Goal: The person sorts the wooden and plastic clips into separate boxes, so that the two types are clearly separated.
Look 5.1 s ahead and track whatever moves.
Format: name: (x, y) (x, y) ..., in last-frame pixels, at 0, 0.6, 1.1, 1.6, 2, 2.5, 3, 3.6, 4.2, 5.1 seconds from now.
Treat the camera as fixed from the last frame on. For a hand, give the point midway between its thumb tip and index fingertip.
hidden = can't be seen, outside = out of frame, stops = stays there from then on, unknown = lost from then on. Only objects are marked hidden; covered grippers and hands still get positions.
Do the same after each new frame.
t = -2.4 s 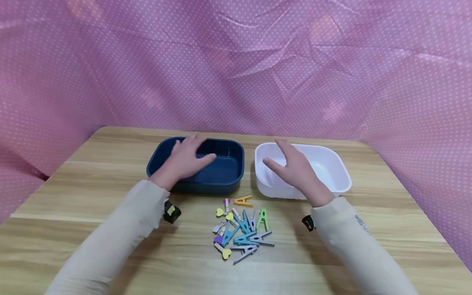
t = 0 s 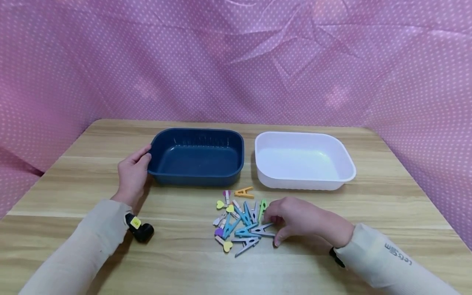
gray plastic clip: (261, 230) (262, 231) (263, 230) (262, 223) (259, 211) (255, 202) (248, 188) (240, 172) (229, 157) (226, 174)
right hand: (265, 234) (265, 235) (266, 231) (265, 225) (262, 212) (260, 204) (251, 191) (243, 174) (231, 162) (233, 157)

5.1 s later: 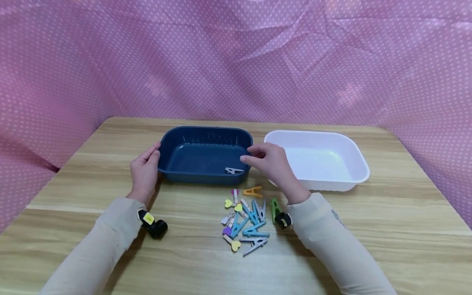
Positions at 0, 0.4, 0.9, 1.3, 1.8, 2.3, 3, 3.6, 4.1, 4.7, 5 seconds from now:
right hand: (241, 154) (243, 150) (249, 151) (258, 160) (262, 175) (268, 190) (269, 201) (268, 212) stops

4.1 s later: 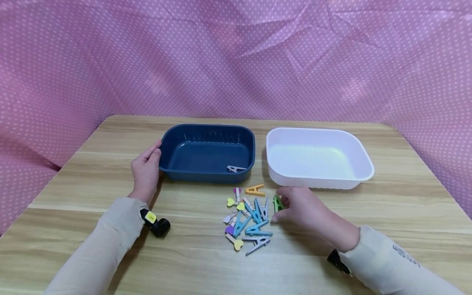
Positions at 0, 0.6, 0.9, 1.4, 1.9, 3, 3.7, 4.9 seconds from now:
green plastic clip: (279, 204) (279, 204) (279, 204) (277, 201) (275, 196) (267, 191) (263, 179) (245, 160)
right hand: (269, 211) (269, 210) (271, 213) (269, 204) (268, 198) (262, 193) (260, 181) (239, 163)

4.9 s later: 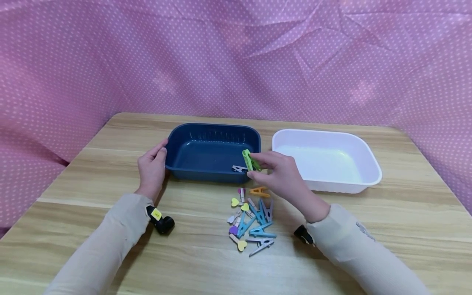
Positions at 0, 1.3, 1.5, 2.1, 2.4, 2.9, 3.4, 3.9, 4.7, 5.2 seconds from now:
green plastic clip: (251, 161) (242, 165) stops
right hand: (245, 164) (247, 161) (249, 166) (254, 186) (256, 195) (261, 205) (260, 209) (260, 208) (260, 211) (262, 212)

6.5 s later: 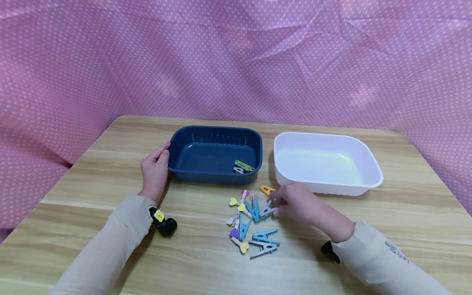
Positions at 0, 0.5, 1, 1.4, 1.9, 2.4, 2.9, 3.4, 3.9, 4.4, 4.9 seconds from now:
gray plastic clip: (268, 211) (262, 209) (259, 204) (259, 193) (262, 183) (258, 172) (246, 159) (236, 152) (232, 145) (228, 164) (228, 164)
right hand: (267, 206) (263, 209) (261, 201) (262, 195) (266, 185) (262, 176) (249, 162) (239, 154) (234, 145) (239, 146) (245, 149)

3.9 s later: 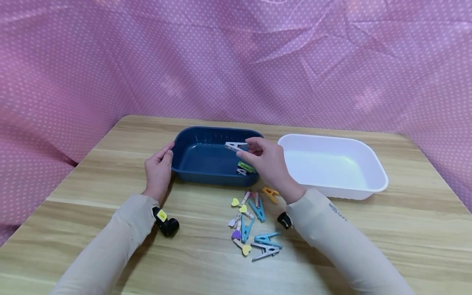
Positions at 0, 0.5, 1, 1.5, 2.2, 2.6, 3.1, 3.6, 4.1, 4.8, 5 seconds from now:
gray plastic clip: (236, 147) (232, 165) stops
right hand: (238, 147) (243, 148) (249, 151) (253, 163) (256, 180) (262, 185) (262, 190) (263, 195) stops

